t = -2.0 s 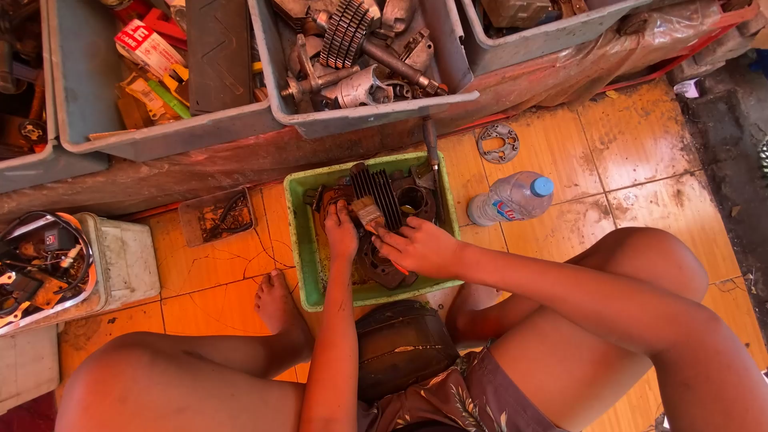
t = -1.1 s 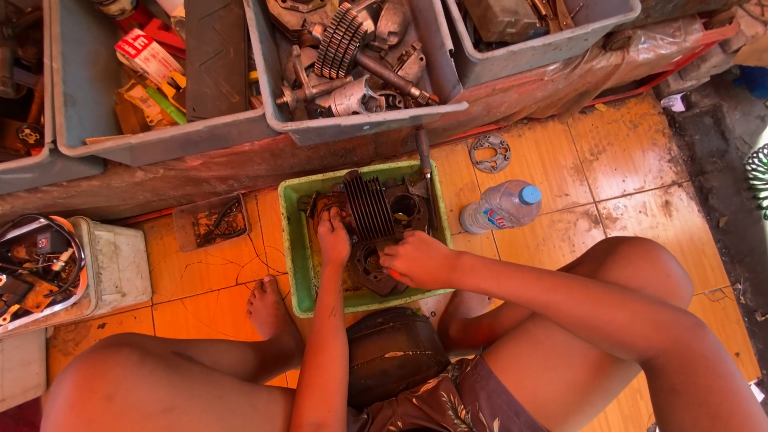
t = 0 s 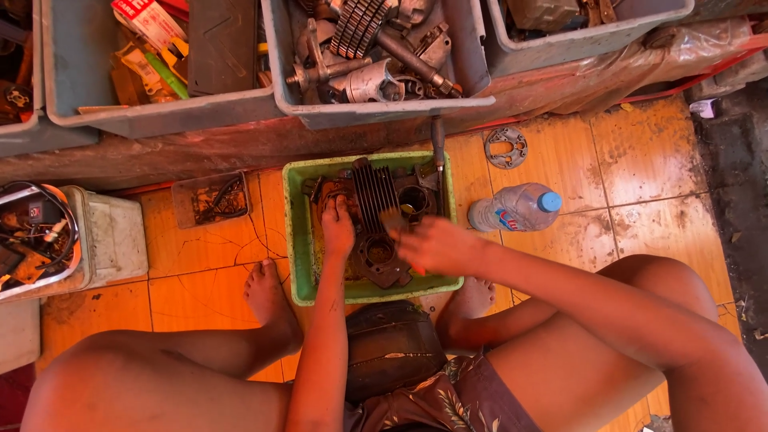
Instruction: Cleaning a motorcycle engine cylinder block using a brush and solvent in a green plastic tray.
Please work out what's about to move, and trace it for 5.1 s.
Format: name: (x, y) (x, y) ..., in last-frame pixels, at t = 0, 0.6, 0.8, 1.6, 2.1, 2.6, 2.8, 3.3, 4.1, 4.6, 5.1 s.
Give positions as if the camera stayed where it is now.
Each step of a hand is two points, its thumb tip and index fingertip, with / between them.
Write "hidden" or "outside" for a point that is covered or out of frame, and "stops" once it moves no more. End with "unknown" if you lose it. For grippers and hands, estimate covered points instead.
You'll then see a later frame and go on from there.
paintbrush with orange-tipped handle: (401, 238) (399, 206) (400, 187) (395, 195) (378, 220) (394, 202) (412, 187) (417, 231) (405, 237) (376, 230) (341, 232)
clear plastic bottle with blue cap: (516, 209) (516, 209) (516, 209) (516, 209) (516, 209) (516, 209) (516, 209) (516, 209) (516, 209) (516, 209) (520, 188)
left hand: (342, 194)/(332, 199) (339, 198)/(330, 201) (341, 198)/(332, 201) (340, 198)/(330, 203) (339, 199)/(331, 203) (340, 200)/(327, 205) (322, 206)/(320, 214) (388, 240)/(385, 224) (385, 235)/(388, 215) (383, 232)/(382, 225) (336, 224)/(331, 212)
right hand: (411, 252)/(406, 248) (398, 213)/(397, 209) (401, 195)/(392, 187) (382, 200)/(386, 202) (376, 222)/(380, 219) (384, 206)/(403, 216) (408, 187)/(409, 182) (418, 233)/(402, 204) (405, 243)/(396, 207) (418, 225)/(434, 221) (498, 200)/(534, 190)

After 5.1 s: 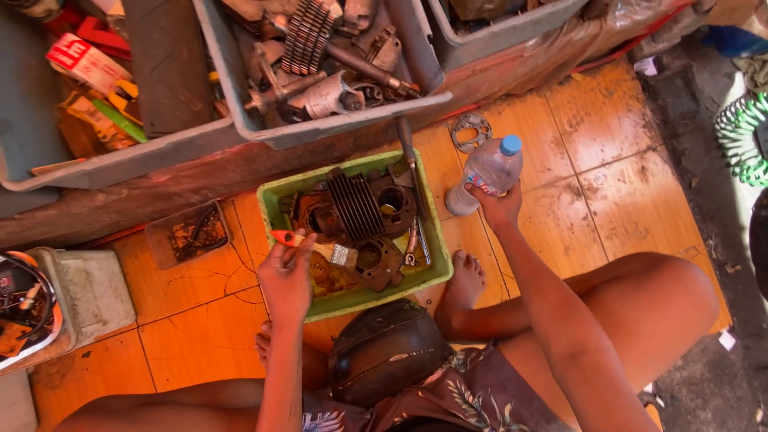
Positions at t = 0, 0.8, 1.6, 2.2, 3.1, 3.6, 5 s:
paintbrush with orange-tipped handle: (314, 247) (304, 235) (273, 237) (276, 235) (278, 235) (280, 233) (295, 222)
clear plastic bottle with blue cap: (485, 175) (481, 192) (463, 167) (441, 163) (442, 152) (442, 142) (502, 169)
left hand: (308, 240)/(302, 229) (297, 224)/(291, 209) (269, 226)/(262, 213) (274, 225)/(266, 212) (276, 226)/(269, 210) (279, 224)/(272, 210) (301, 228)/(288, 214)
right hand: (466, 190)/(498, 174) (416, 215)/(408, 199) (389, 202)/(383, 188) (373, 218)/(363, 202) (377, 200)/(360, 178) (374, 190)/(361, 169) (416, 186)/(408, 171)

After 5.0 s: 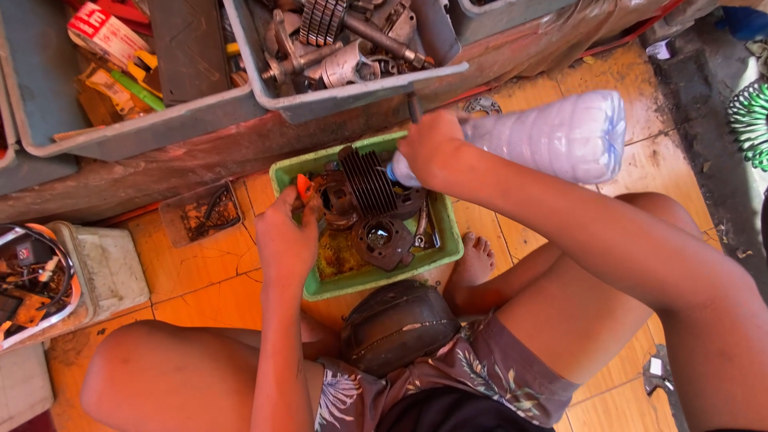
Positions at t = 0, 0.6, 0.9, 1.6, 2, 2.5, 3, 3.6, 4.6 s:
paintbrush with orange-tipped handle: (308, 197) (319, 197) (319, 195) (328, 195) (330, 202) (330, 203) (327, 200) (321, 200) (362, 204)
clear plastic bottle with blue cap: (518, 143) (498, 151) (501, 170) stops
left hand: (314, 202)/(301, 188) (318, 202)/(306, 187) (323, 200)/(312, 186) (334, 198)/(317, 185) (336, 207)/(321, 192) (337, 208)/(325, 195) (333, 205)/(322, 194) (327, 202)/(317, 191) (359, 213)/(371, 204)
right hand: (428, 165)/(420, 150) (490, 165)/(510, 118) (493, 182)/(519, 153) (448, 246)/(431, 234) (437, 248)/(419, 239) (429, 246)/(404, 221) (397, 200)/(375, 178) (389, 196)/(361, 182) (343, 213)/(336, 180)

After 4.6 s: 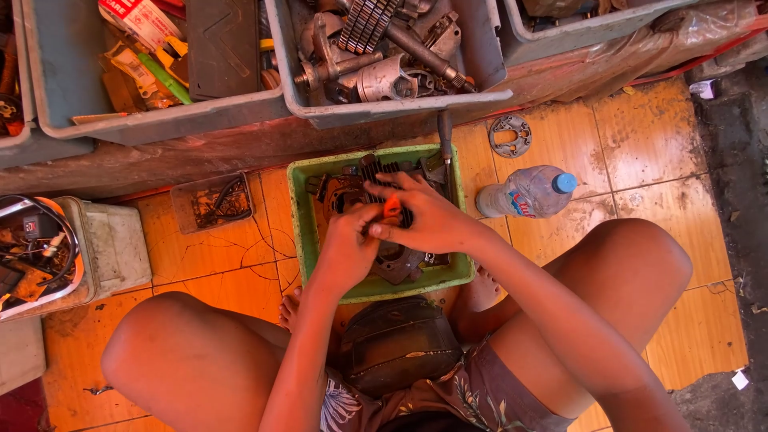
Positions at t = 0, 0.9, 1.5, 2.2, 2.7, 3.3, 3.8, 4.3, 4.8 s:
paintbrush with orange-tipped handle: (386, 216) (387, 239) (395, 191) (399, 204) (412, 282) (412, 241) (410, 260) (407, 250) (401, 260)
left hand: (381, 223)/(394, 216) (340, 207)/(345, 211) (344, 209)/(356, 220) (346, 213)/(353, 216) (350, 213)/(351, 215) (366, 218)/(338, 211) stops
right hand: (368, 227)/(361, 188) (410, 251)/(386, 244) (408, 203)/(389, 197) (404, 217)/(398, 215) (428, 277)/(415, 279) (440, 248)/(418, 250) (434, 267)/(414, 269) (422, 264)/(405, 262) (420, 278)/(405, 278)

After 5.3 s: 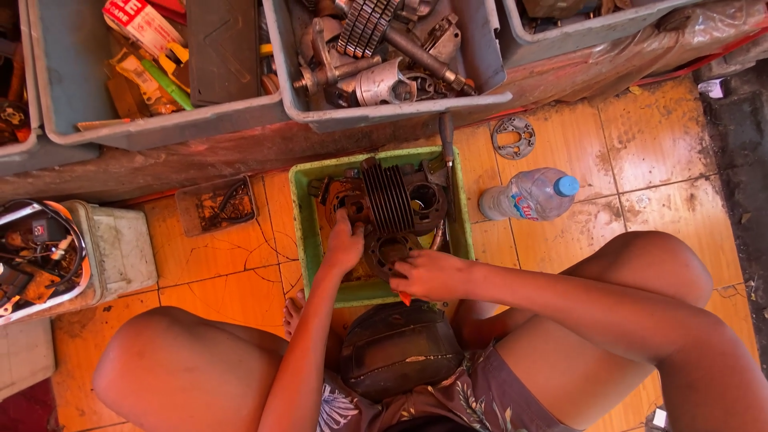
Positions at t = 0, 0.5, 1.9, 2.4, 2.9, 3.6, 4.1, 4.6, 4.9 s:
paintbrush with orange-tipped handle: (400, 275) (392, 248) (366, 194) (358, 196) (364, 201) (363, 198) (362, 227) (358, 235) (376, 244)
left hand: (362, 223)/(342, 209) (357, 225)/(341, 212) (349, 218)/(359, 217) (355, 218)/(356, 212) (354, 220)/(352, 211) (352, 221)/(356, 212) (354, 221)/(363, 220) (326, 201)/(345, 208) (329, 202)/(346, 209)
right hand: (407, 288)/(397, 279) (396, 257)/(393, 247) (355, 188)/(353, 180) (351, 193)/(351, 177) (354, 199)/(357, 195) (353, 199)/(360, 207) (361, 235)/(375, 239) (362, 249)/(356, 240) (377, 260)/(367, 244)

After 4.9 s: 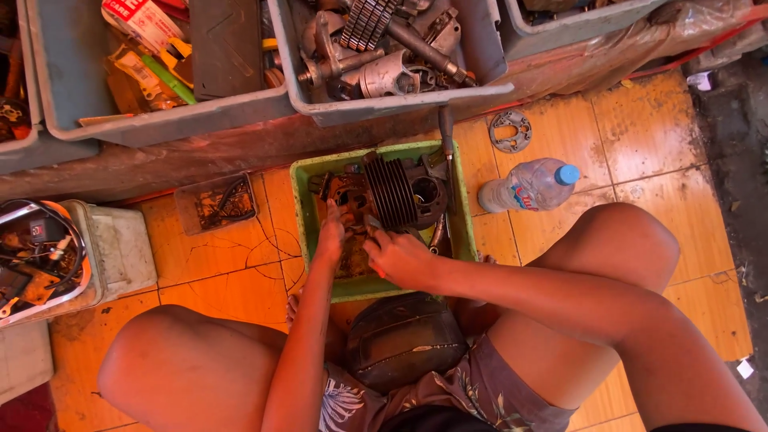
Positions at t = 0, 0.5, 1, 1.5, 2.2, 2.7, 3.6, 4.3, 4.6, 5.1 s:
paintbrush with orange-tipped handle: (376, 239) (383, 249) (377, 251) (380, 258) (374, 248) (370, 264) (357, 203) (353, 172) (375, 164) (384, 185)
left hand: (328, 198)/(345, 206) (324, 199)/(340, 200) (329, 191)/(348, 198) (329, 192)/(349, 198) (328, 194)/(347, 200) (328, 196)/(348, 203) (321, 198)/(345, 205) (322, 201)/(354, 208) (323, 205)/(327, 206) (328, 205)/(329, 207)
right hand: (377, 255)/(367, 239) (380, 260)/(381, 250) (376, 256)/(376, 246) (377, 253)/(378, 247) (373, 255)/(373, 243) (367, 265)/(370, 256) (353, 212)/(355, 197) (351, 174)/(354, 165) (370, 164)/(373, 157) (373, 199)/(378, 187)

